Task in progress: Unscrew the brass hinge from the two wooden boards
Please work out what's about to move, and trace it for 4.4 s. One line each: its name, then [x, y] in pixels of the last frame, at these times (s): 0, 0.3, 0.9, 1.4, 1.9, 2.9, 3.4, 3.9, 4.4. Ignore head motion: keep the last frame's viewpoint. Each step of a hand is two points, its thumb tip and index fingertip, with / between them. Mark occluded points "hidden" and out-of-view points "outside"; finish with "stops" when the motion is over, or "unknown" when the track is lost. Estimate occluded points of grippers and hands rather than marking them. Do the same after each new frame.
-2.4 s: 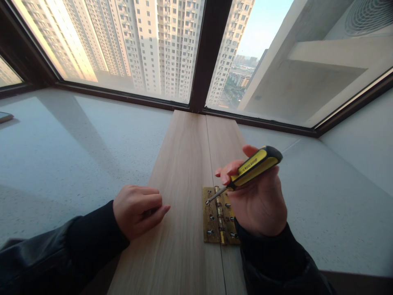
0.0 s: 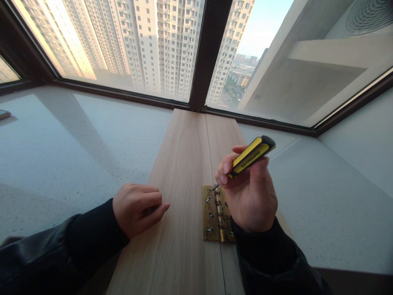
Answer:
yellow and black screwdriver: [244, 161] [242, 162] [236, 166] [238, 164] [234, 165] [240, 162] [244, 165] [258, 184] [268, 172]
left hand: [165, 204]/[147, 214] [164, 204]/[147, 215] [164, 204]/[147, 215] [164, 204]/[148, 215] [165, 204]/[148, 215] [164, 204]/[147, 215] [164, 205]/[147, 214] [164, 205]/[146, 215] [268, 190]/[292, 167]
right hand: [265, 155]/[235, 152] [260, 156]/[231, 155] [232, 172]/[236, 159] [238, 168]/[232, 156] [234, 173]/[237, 156] [252, 161]/[228, 158] [250, 169]/[235, 165] [251, 155]/[228, 183] [251, 154]/[231, 177]

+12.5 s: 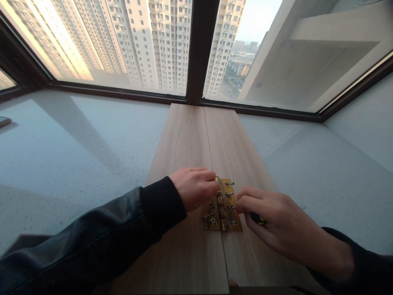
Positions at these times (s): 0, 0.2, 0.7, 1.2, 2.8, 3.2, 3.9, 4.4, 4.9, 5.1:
yellow and black screwdriver: [259, 219] [270, 198] [242, 196] [253, 197] [242, 178] [242, 188] [258, 224] [275, 228] [251, 234] [250, 236]
bunch of metal screws: [212, 193] [211, 192] [207, 190] [204, 187] hidden hidden hidden hidden hidden hidden
bunch of metal screws: [231, 201] [241, 192] hidden hidden [224, 181] [230, 184] hidden hidden hidden hidden
left hand: [214, 190]/[214, 192] [215, 185]/[214, 187] [213, 186]/[199, 190] [202, 173]/[202, 181] [224, 217]/[216, 198] [215, 206]/[209, 202] [209, 209]/[205, 211] [214, 216]/[205, 222] [222, 223]/[204, 225] [219, 225]/[207, 221]
right hand: [247, 209]/[243, 215] [254, 195]/[252, 199] [230, 193]/[240, 201] [233, 196]/[242, 199] [226, 180]/[231, 183] [235, 187]/[241, 191] [239, 223]/[245, 230] [246, 227]/[235, 233] [238, 227]/[244, 234] [249, 230]/[243, 235]

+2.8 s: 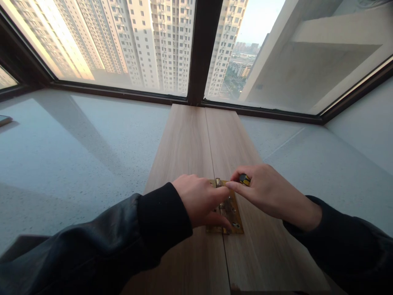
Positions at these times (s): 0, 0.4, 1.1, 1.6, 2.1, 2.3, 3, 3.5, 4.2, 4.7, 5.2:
yellow and black screwdriver: [245, 180] [245, 190] [261, 227] [279, 231] [254, 237] [253, 239] [265, 223] [257, 228] [257, 242] [286, 213] [258, 164]
bunch of metal screws: hidden hidden hidden hidden hidden hidden [188, 196] [207, 215] [210, 201] [208, 174] [207, 157]
bunch of metal screws: [227, 183] [232, 185] hidden hidden hidden hidden [244, 224] [236, 224] [245, 210] [253, 199] [235, 166]
left hand: [226, 219]/[218, 200] [218, 208]/[212, 204] [211, 211]/[208, 213] [216, 218]/[207, 224] [225, 226]/[206, 227] [222, 227]/[210, 223] [194, 192]/[193, 188] [208, 219]/[203, 220] [215, 212]/[216, 199] [240, 228]/[243, 225] [258, 214]/[245, 216]
right hand: [229, 182]/[233, 185] [237, 189]/[244, 193] [242, 226]/[248, 233] [249, 230]/[238, 236] [241, 229]/[246, 237] [252, 233]/[245, 238] [253, 219]/[251, 229] [247, 226]/[246, 234] [249, 231]/[241, 237] [264, 205]/[261, 213] [242, 166]/[239, 168]

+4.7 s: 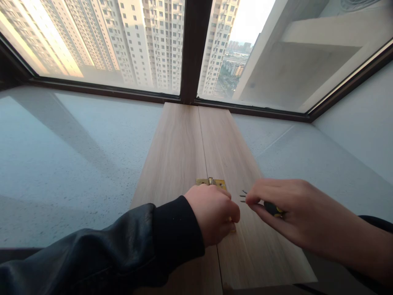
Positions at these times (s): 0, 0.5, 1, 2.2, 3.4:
yellow and black screwdriver: [275, 210] [251, 161] [216, 137] [257, 152] [232, 144]
bunch of metal screws: [200, 174] [199, 157] [199, 145] [194, 149] [194, 149]
bunch of metal screws: [244, 197] [227, 165] [204, 151] [208, 150] [208, 150]
left hand: [231, 227]/[234, 224] [249, 212]/[236, 214] [200, 147]/[202, 144] [134, 163]/[132, 167] [136, 165]/[136, 169]
right hand: [254, 203]/[251, 211] [233, 165]/[231, 166] [204, 150]/[203, 148] [247, 151]/[256, 150] [242, 145]/[244, 145]

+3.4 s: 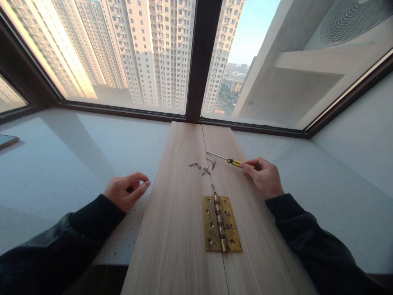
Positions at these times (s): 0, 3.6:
yellow and black screwdriver: [235, 162] [71, 145]
left hand: [148, 182]/[147, 186] [150, 234]/[149, 240]
right hand: [244, 163]/[245, 163] [210, 162]/[210, 164]

